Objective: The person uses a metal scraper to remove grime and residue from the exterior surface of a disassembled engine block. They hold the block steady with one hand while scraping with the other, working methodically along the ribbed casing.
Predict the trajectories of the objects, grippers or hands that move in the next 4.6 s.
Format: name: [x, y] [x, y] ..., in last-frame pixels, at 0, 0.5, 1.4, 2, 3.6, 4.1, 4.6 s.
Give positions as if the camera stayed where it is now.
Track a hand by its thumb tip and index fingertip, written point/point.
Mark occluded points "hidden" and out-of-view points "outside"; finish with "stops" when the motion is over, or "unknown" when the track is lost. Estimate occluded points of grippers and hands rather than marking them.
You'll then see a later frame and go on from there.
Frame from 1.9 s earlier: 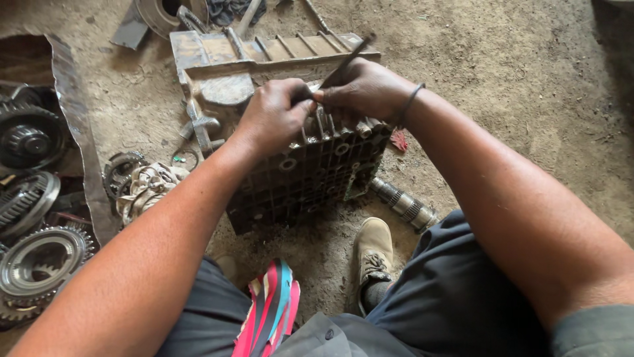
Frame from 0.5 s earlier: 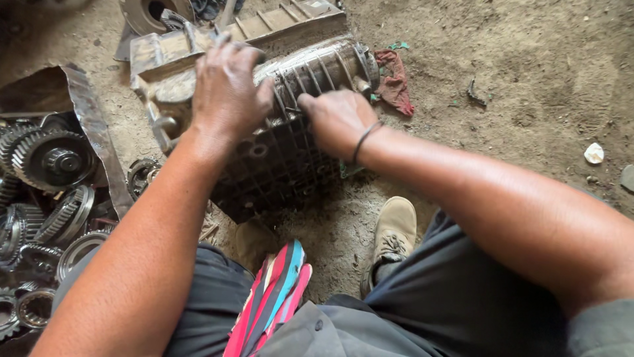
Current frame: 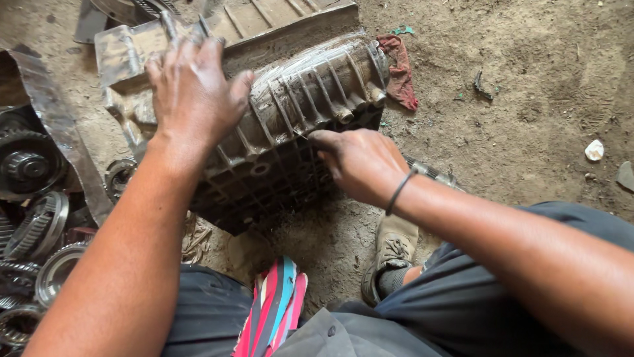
ribbed metal engine casing: [258, 117] [252, 116] [254, 118] [251, 123] [244, 131] stops
thin flat metal scraper: [302, 136] [300, 134] [301, 134] [297, 125] [291, 130] [293, 127] [290, 134]
left hand: [248, 79]/[214, 48] [273, 134]/[235, 51] [275, 132]/[243, 67] [274, 130]/[241, 72] [272, 127]/[239, 71] [274, 128]/[241, 76] unknown
right hand: [325, 151]/[312, 137] [316, 149]/[307, 142] [315, 151]/[306, 141] [322, 146]/[300, 120] [309, 146]/[294, 126] [310, 145]/[295, 125] [312, 152]/[296, 130]

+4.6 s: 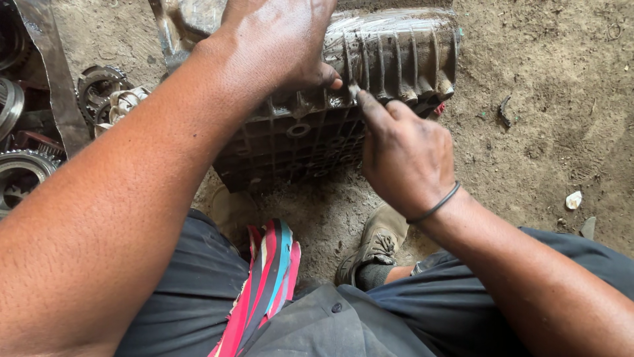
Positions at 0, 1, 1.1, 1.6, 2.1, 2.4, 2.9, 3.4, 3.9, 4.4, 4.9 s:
thin flat metal scraper: [357, 93] [425, 48] [437, 49] [467, 85] [496, 74] [420, 77] [392, 97] [388, 82] [381, 71] [389, 69] [383, 67]
right hand: [377, 123]/[364, 90] [418, 67]/[417, 42] [444, 62]/[442, 47] [479, 91]/[469, 94] [510, 80]/[504, 78] [445, 81]/[429, 70] [410, 111]/[400, 85] [396, 93]/[390, 72] [392, 84]/[387, 64] [398, 85]/[389, 73] [397, 77]/[389, 72]

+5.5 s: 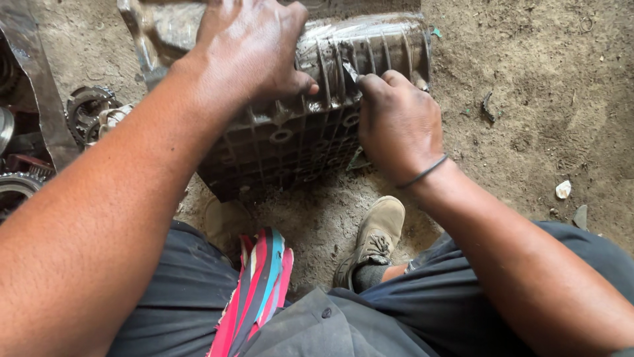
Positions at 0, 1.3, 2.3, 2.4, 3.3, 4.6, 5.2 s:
thin flat metal scraper: [355, 76] [356, 65] [362, 71] [362, 69] [353, 90] [355, 66] [364, 78]
left hand: [304, 89]/[272, 44] [308, 92]/[281, 35] [309, 89]/[283, 34] [309, 92]/[279, 38] [309, 90]/[282, 37] stops
right hand: [365, 84]/[363, 88] [370, 76]/[364, 80] [376, 71]/[370, 77] [379, 70]/[376, 79] [363, 106]/[358, 85] [372, 78]/[360, 74] [370, 82]/[357, 82]

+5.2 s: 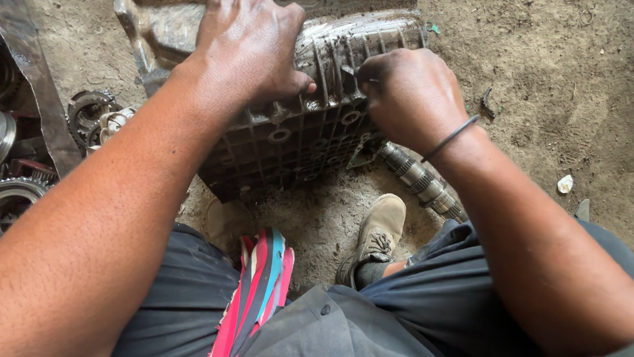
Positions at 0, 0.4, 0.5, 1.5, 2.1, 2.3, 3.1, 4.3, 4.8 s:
thin flat metal scraper: [359, 75] [351, 65] [357, 73] [349, 62] [349, 63] [350, 65] [350, 63] [365, 66] [360, 74]
left hand: [307, 89]/[279, 37] [308, 93]/[278, 39] [308, 91]/[278, 38] [306, 90]/[278, 44] [304, 88]/[274, 49] [305, 89]/[276, 47] [308, 92]/[278, 46] [308, 91]/[279, 44] [305, 86]/[276, 49]
right hand: [365, 79]/[352, 79] [364, 76]/[352, 77] [364, 78]/[354, 79] [362, 66]/[353, 70] [359, 70]/[351, 70] [364, 70]/[353, 72] [363, 71]/[353, 72] [371, 65]/[360, 65] [368, 76]/[361, 74]

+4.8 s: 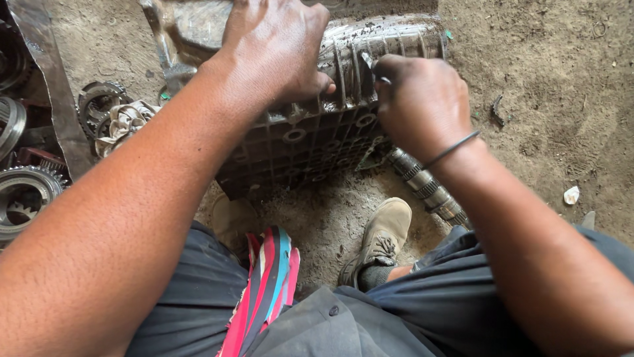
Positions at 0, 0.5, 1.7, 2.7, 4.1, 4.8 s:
ribbed metal engine casing: [295, 84] [295, 86] [296, 88] [297, 85] [299, 88] [302, 72]
thin flat metal scraper: [376, 72] [391, 62] [365, 103] [388, 86] [413, 44] [441, 17]
left hand: [321, 82]/[294, 43] [324, 86]/[298, 40] [324, 87]/[302, 42] [355, 68]/[365, 61] [288, 35]/[273, 28] [369, 67]/[367, 47]
right hand: [384, 75]/[378, 72] [391, 72]/[384, 72] [384, 126]/[371, 105] [395, 86]/[380, 74] [385, 63]/[375, 68] [406, 40]/[395, 36]

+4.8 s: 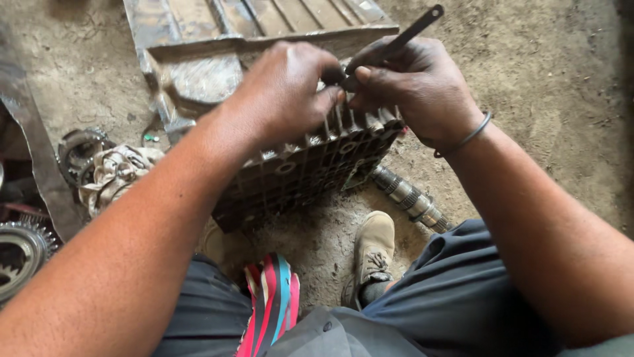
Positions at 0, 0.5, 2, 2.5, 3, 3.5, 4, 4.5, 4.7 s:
thin flat metal scraper: [391, 48] [412, 33] [381, 90] [371, 112] [377, 90] [377, 80] [381, 78] [373, 85] [370, 94]
left hand: [336, 93]/[332, 75] [324, 87]/[312, 96] [273, 56]/[260, 44] [281, 60]/[259, 43] [278, 59]/[258, 40] [281, 59]/[261, 38] [283, 61]/[264, 36] stops
right hand: [364, 68]/[355, 65] [365, 68]/[360, 70] [339, 107]/[333, 102] [342, 126]/[337, 121] [345, 117]/[340, 112] [347, 109]/[341, 105] [351, 103]/[343, 100] [346, 113]/[341, 110] [346, 117]/[342, 113]

